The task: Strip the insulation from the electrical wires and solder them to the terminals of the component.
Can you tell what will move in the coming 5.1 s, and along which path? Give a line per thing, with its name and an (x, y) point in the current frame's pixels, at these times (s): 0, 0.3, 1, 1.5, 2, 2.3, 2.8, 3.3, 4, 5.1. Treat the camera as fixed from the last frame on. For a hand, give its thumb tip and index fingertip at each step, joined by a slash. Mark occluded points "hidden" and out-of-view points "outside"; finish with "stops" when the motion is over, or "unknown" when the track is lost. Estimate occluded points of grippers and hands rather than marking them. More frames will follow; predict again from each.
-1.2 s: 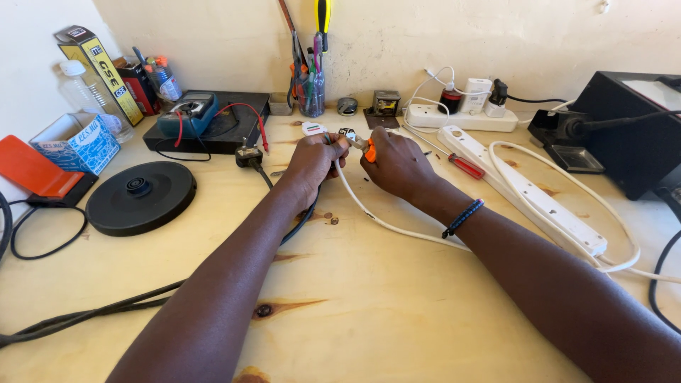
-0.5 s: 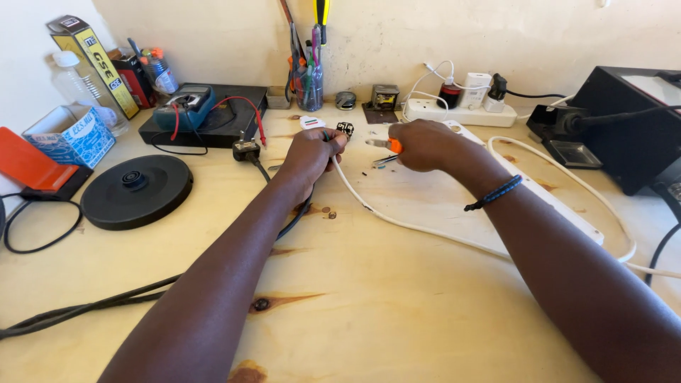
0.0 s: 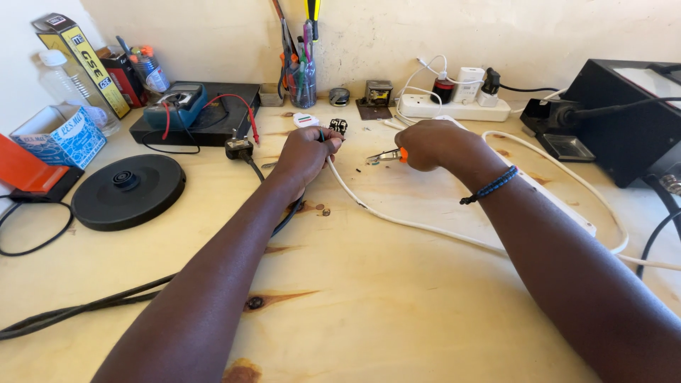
orange-handled pliers: (402, 154) (413, 150) (421, 157) (430, 165) stops
left hand: (337, 142)/(339, 140) (339, 142)/(341, 138) (342, 146)/(344, 137) (345, 149)/(347, 141) (345, 150)/(344, 142) (336, 141)/(339, 136) (322, 138)/(330, 134) (342, 151)/(345, 145) stops
right hand: (416, 156)/(408, 153) (433, 162)/(432, 154) (352, 138)/(349, 134) (358, 145)/(353, 148) (384, 114)/(380, 121) (393, 124)/(387, 127) (395, 132)/(390, 134) (349, 140)/(345, 135) (354, 142)/(349, 145) (347, 144)/(349, 145)

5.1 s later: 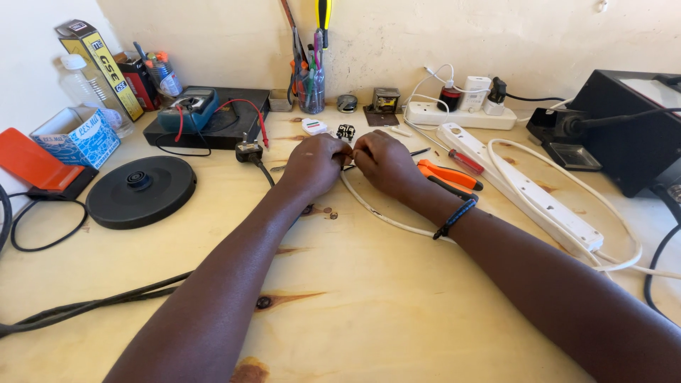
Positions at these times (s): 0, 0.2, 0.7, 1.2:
left hand: (346, 155)/(356, 154) (346, 156)/(354, 154) (346, 156)/(356, 153) (311, 131)/(319, 127)
right hand: (354, 151)/(356, 152) (364, 141)/(360, 139) (355, 149)/(355, 149) (395, 115)/(398, 128)

